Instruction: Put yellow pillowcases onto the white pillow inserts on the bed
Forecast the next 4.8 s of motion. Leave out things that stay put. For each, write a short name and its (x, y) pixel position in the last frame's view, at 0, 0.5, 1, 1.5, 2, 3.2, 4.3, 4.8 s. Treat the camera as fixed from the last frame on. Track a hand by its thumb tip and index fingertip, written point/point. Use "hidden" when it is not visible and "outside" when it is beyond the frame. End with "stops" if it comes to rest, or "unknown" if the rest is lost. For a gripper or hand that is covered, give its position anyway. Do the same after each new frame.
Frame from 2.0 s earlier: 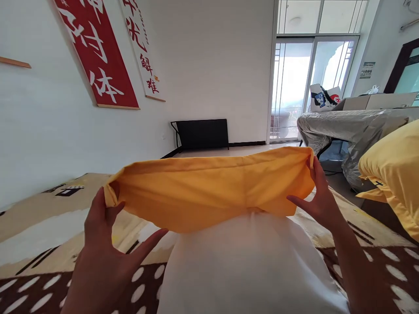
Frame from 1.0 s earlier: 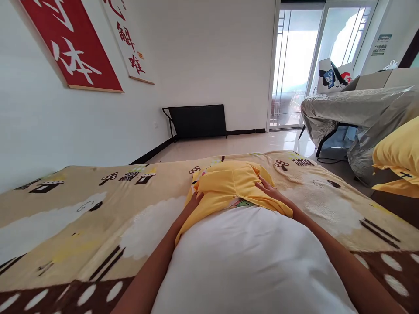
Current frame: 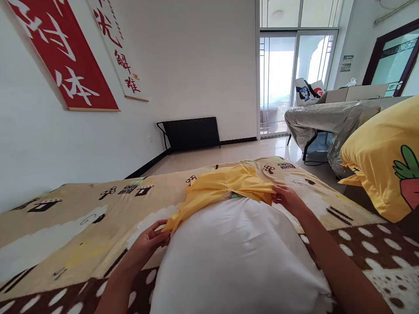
white pillow insert: (236, 260) (236, 260) (236, 260) (236, 260) (236, 260) (245, 261) (239, 236) (221, 236)
left hand: (171, 231)/(171, 223) (168, 228)/(163, 231) (190, 218)/(189, 213) (172, 216)/(175, 217) (170, 226)/(170, 239) (211, 273)/(221, 246) unknown
right hand: (270, 185)/(270, 193) (259, 199)/(260, 193) (258, 199)/(259, 200) (259, 192)/(262, 199) (259, 202)/(265, 210) outside (272, 216)/(267, 223) (270, 264)/(243, 241)

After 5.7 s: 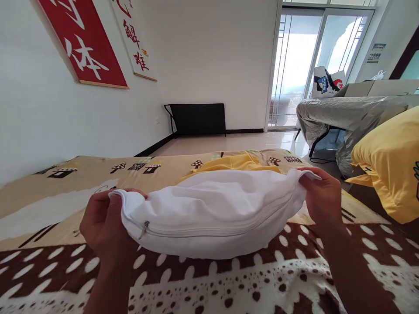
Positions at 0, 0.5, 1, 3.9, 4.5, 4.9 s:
white pillow insert: (216, 214) (232, 227) (233, 244) (221, 230) stops
left hand: (126, 191)/(120, 198) (129, 225)/(128, 227) (184, 259)/(198, 252) (238, 284)/outside unknown
right hand: (297, 175)/(298, 171) (318, 167)/(312, 167) (279, 216)/(267, 220) (232, 278)/(220, 273) (222, 305)/(198, 288) (222, 279)/(220, 281)

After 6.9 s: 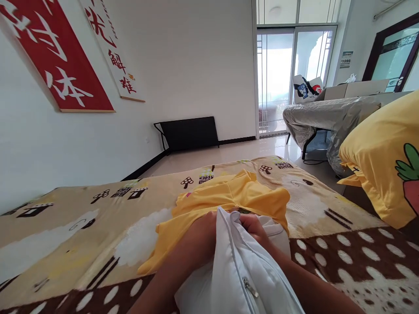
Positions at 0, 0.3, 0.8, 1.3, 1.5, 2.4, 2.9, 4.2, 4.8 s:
yellow pillowcase: (223, 194) (226, 194) (230, 196) (224, 201) (223, 201) (220, 207) (219, 192) (212, 197) (215, 196)
white pillow insert: (239, 262) (232, 264) (222, 270) (219, 279) (222, 278) (227, 263) (229, 255) (226, 247) (234, 248)
right hand: (227, 233)/(238, 237) (220, 239)/(235, 244) (218, 243)/(232, 251) (213, 250)/(229, 261) (214, 250)/(229, 259) unknown

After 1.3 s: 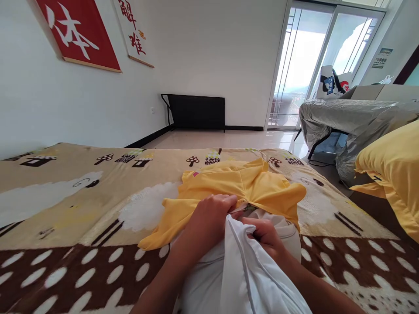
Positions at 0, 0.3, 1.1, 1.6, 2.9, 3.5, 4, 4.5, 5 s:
yellow pillowcase: (232, 185) (231, 185) (231, 191) (229, 175) (222, 179) (225, 179) (225, 181) (227, 180) (233, 166)
white pillow insert: (242, 266) (244, 265) (247, 250) (249, 242) (249, 234) (256, 236) (255, 241) (241, 229) (247, 219)
left hand: (239, 212)/(228, 219) (235, 210)/(221, 215) (294, 257)/(271, 256) (237, 208)/(231, 206) (225, 204)/(218, 212) (231, 201)/(222, 214) (237, 210)/(231, 225) (258, 233)/(264, 239) (227, 215)/(240, 192)

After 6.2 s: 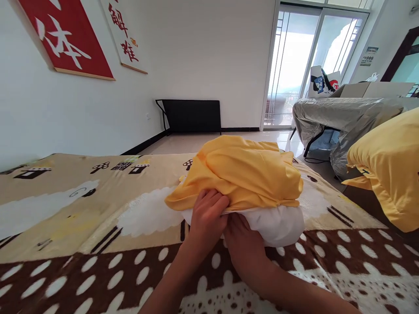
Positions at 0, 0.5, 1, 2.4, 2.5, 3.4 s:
yellow pillowcase: (239, 174) (255, 177) (347, 147) hidden (226, 276) (228, 258)
white pillow insert: (262, 222) hidden hidden hidden (227, 285) (248, 245)
left hand: (222, 203)/(223, 218) (262, 251)/(262, 276) unknown

